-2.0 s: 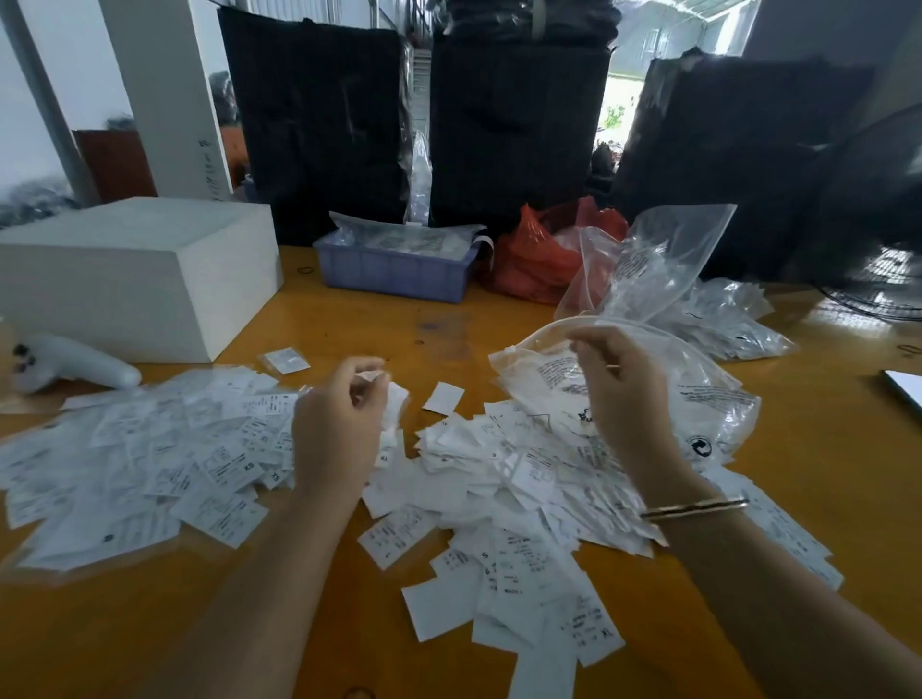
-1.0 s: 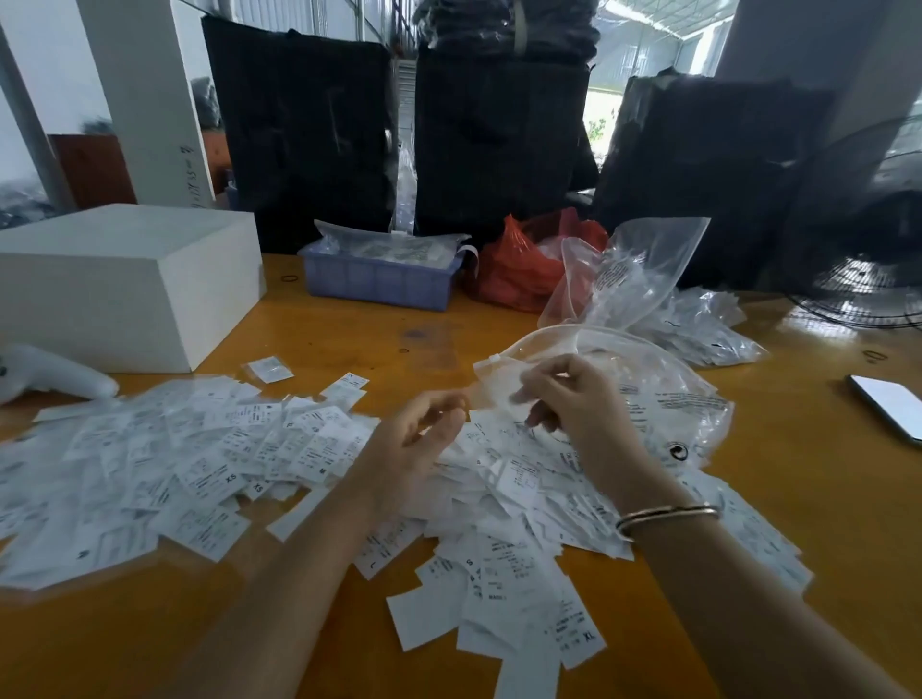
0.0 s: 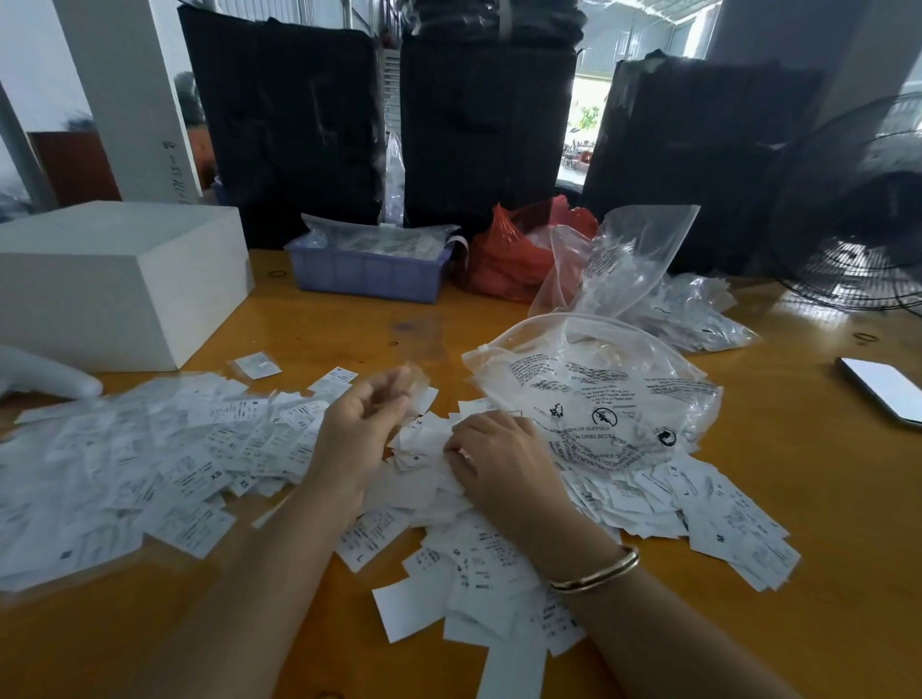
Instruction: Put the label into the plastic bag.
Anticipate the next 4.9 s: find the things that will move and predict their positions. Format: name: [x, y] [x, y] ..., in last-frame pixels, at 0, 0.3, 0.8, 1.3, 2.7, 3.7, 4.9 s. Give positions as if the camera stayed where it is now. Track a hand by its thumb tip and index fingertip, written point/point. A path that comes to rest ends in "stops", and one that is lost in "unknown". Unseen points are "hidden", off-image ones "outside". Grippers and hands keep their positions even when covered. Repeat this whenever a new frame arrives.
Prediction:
small clear plastic bag: [411, 386] [414, 390] [406, 383] [409, 387] [429, 392] [418, 391] [454, 410]
white printed label: hidden hidden hidden [456, 442] [495, 390] [477, 422] [480, 413]
left hand: [403, 391]/[405, 369] [401, 383]/[414, 382] [402, 383]/[406, 381] [410, 383]/[410, 379] [419, 380]/[443, 394] [423, 396]/[426, 372] [433, 391]/[448, 394]
right hand: [446, 442]/[442, 436] [451, 434]/[452, 441] [454, 445]/[454, 445] [452, 451]/[450, 411] [501, 399]/[496, 387] [478, 417]/[473, 414] [493, 407]/[483, 391]

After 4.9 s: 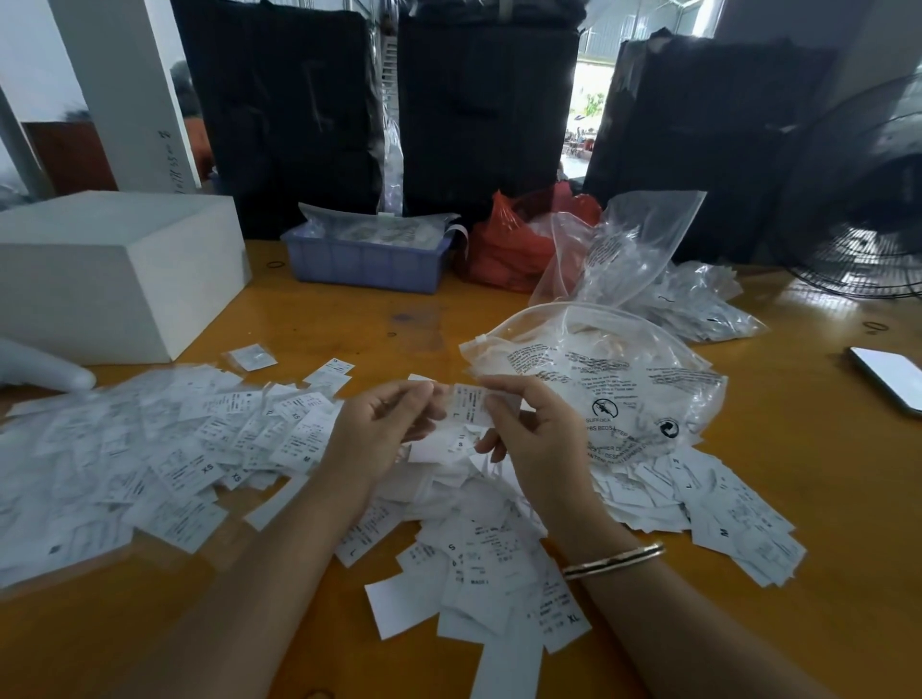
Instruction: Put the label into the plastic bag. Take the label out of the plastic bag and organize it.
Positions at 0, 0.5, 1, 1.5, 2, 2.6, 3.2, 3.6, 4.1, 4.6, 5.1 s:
small clear plastic bag: [449, 402] [447, 415] [455, 412] [445, 417] [379, 388] [346, 429] hidden hidden hidden hidden hidden
white printed label: [477, 405] [463, 418] [458, 412] [445, 420] [379, 394] [346, 429] hidden hidden hidden hidden hidden
small clear plastic bag: hidden hidden hidden hidden hidden hidden [514, 339] [445, 412] [418, 388] [393, 388] [413, 403]
white printed label: hidden hidden hidden hidden hidden hidden hidden hidden hidden [449, 416] [466, 394]
left hand: [428, 383]/[443, 385] [429, 381]/[446, 401] [448, 396]/[454, 396] [446, 393]/[460, 389] [372, 366]/[377, 355] [335, 384]/[318, 363] [412, 381]/[425, 374] [448, 391]/[440, 405] [389, 385]/[389, 380] [403, 374]/[393, 359] [432, 401]/[420, 378]
right hand: [490, 399]/[479, 383] [476, 412]/[466, 396] [483, 400]/[487, 383] [456, 420]/[446, 403] [566, 324]/[544, 313] [586, 366]/[579, 371] [524, 322]/[532, 325] [455, 395]/[467, 395] [441, 440]/[428, 403] [451, 404]/[443, 415] [471, 401]/[479, 368]

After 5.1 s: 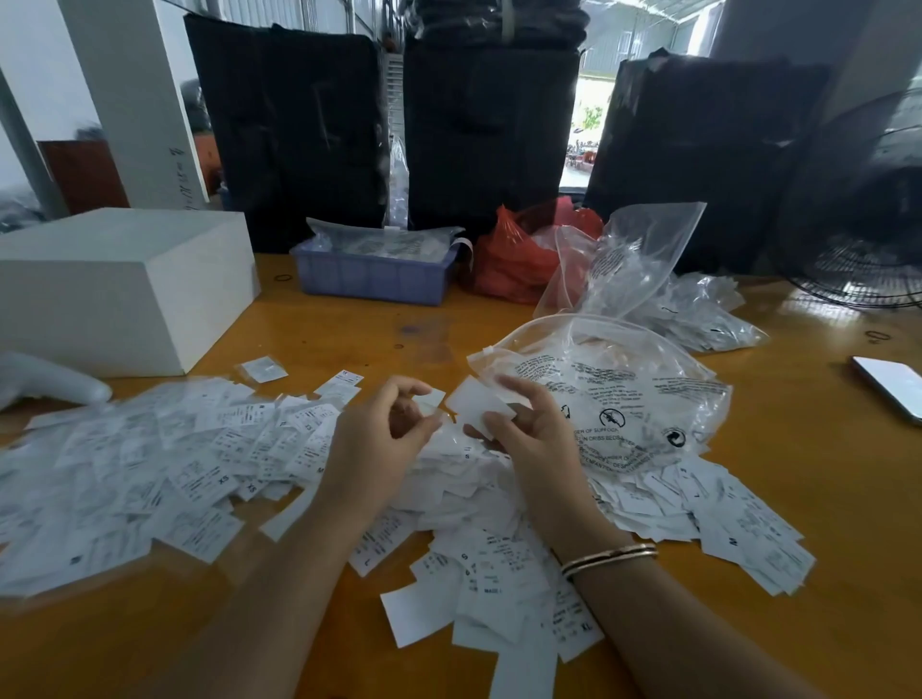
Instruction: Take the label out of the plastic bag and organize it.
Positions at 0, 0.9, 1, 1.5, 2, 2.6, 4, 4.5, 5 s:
small clear plastic bag: [425, 414] [441, 425] [443, 426] [457, 433] [465, 432] [461, 436] [468, 441] [450, 443] [417, 399]
white printed label: [477, 405] [516, 400] [514, 406] [492, 400] [501, 399] [490, 416] [478, 438] [450, 446] [418, 401]
left hand: [443, 412]/[431, 389] [458, 431]/[459, 389] [461, 433]/[463, 387] [467, 439]/[470, 391] [473, 437]/[471, 385] [470, 443]/[470, 388] [464, 435]/[459, 410] [459, 413]/[451, 388] [401, 396]/[402, 373]
right hand: [481, 412]/[489, 379] [501, 408]/[504, 380] [503, 401]/[502, 394] [490, 397]/[493, 396] [498, 395]/[498, 393] [486, 411]/[491, 407] [494, 424]/[469, 424] [456, 429]/[455, 439] [517, 387]/[516, 380]

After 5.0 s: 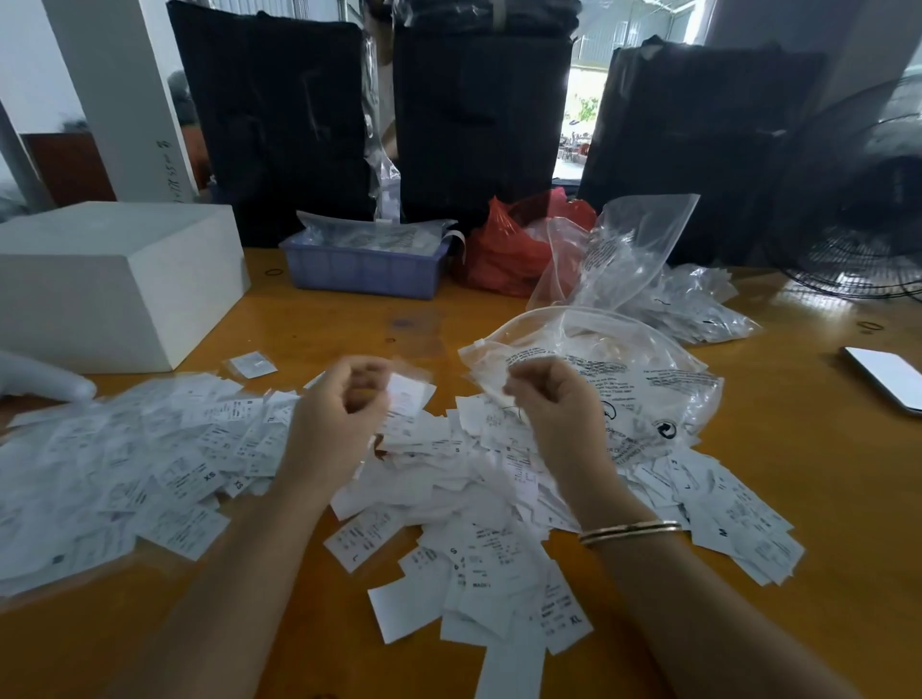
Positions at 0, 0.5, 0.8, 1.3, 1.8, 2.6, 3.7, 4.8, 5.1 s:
small clear plastic bag: [403, 393] [322, 422] [276, 439] stops
white printed label: [405, 395] [322, 423] [276, 439] stops
small clear plastic bag: hidden hidden [572, 350] [451, 400] [442, 406] [387, 393] [401, 389] [425, 401] [404, 391]
white printed label: hidden hidden hidden hidden hidden [467, 413] [479, 400] [496, 358] [494, 374]
left hand: [389, 390]/[390, 367] [341, 396]/[346, 377] [408, 407]/[420, 396] [435, 387]/[446, 383] [423, 400]/[428, 411] [384, 392]/[384, 389] [398, 388]/[393, 369] [422, 382]/[437, 396] [397, 371]/[415, 391]
right hand: [507, 380]/[505, 373] [597, 383]/[590, 392] [572, 346]/[568, 349] [473, 403]/[459, 402] [459, 403]/[451, 403] [481, 391]/[492, 370] [496, 414]/[476, 381] [507, 388]/[494, 363] [504, 389]/[490, 376]

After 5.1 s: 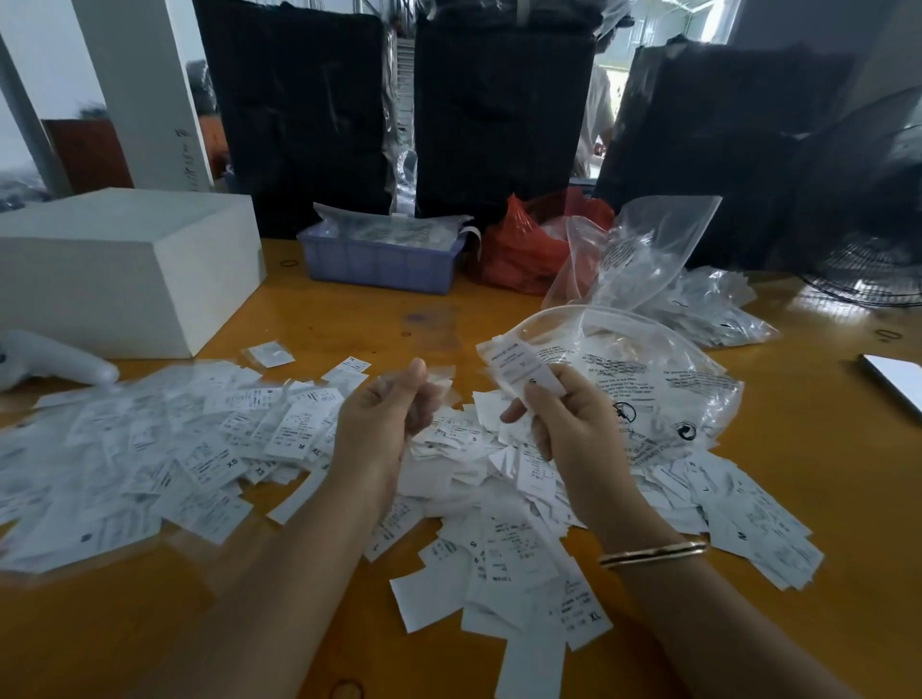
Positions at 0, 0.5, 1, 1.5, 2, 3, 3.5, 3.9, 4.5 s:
small clear plastic bag: [432, 383] [438, 390] [447, 400] [459, 405] [452, 406] [345, 430] stops
white printed label: [523, 369] [501, 393] [486, 413] [470, 405] [454, 406] [345, 430] stops
small clear plastic bag: hidden hidden hidden hidden hidden [469, 409] [411, 377] [410, 383] [456, 394]
left hand: [421, 363]/[437, 385] [429, 362]/[429, 370] [444, 372]/[439, 377] [464, 396]/[460, 381] [466, 398]/[459, 385] [469, 397]/[470, 403] [436, 385]/[430, 378] [417, 392]/[432, 393] [447, 385]/[451, 395]
right hand: [526, 386]/[513, 371] [513, 407]/[489, 382] [499, 426]/[472, 405] [500, 406]/[493, 391] [496, 405]/[498, 414] [488, 399]/[479, 402] [444, 447]/[417, 400] [437, 443]/[424, 440] [495, 410]/[495, 415]

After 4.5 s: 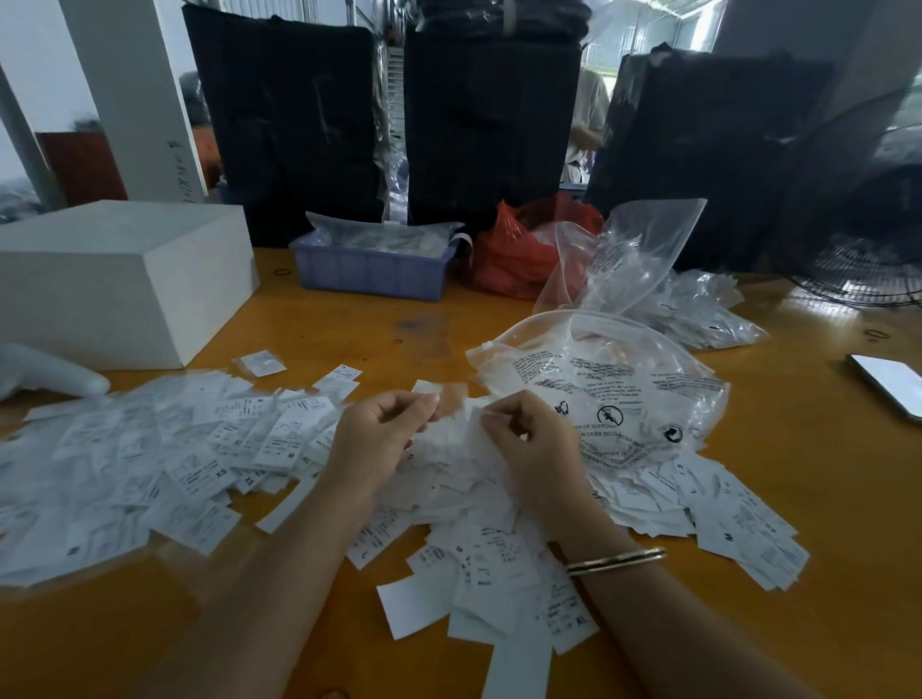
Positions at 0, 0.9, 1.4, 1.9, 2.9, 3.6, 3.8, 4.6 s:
small clear plastic bag: [444, 401] [410, 401] [413, 396] [432, 400] [425, 401] [433, 405] stops
white printed label: [483, 424] [481, 426] [437, 413] [475, 415] [472, 426] [484, 408] [490, 403] [484, 411]
left hand: [434, 392]/[439, 402] [406, 390]/[397, 365] [407, 382]/[402, 362] [432, 397]/[433, 376] [457, 400]/[438, 361] [454, 404]/[450, 385] stops
right hand: [483, 416]/[483, 421] [486, 431]/[473, 425] [450, 450]/[435, 431] [489, 414]/[477, 388] [463, 422]/[472, 395] [486, 403]/[490, 390] [504, 391]/[505, 381] [484, 404]/[484, 395]

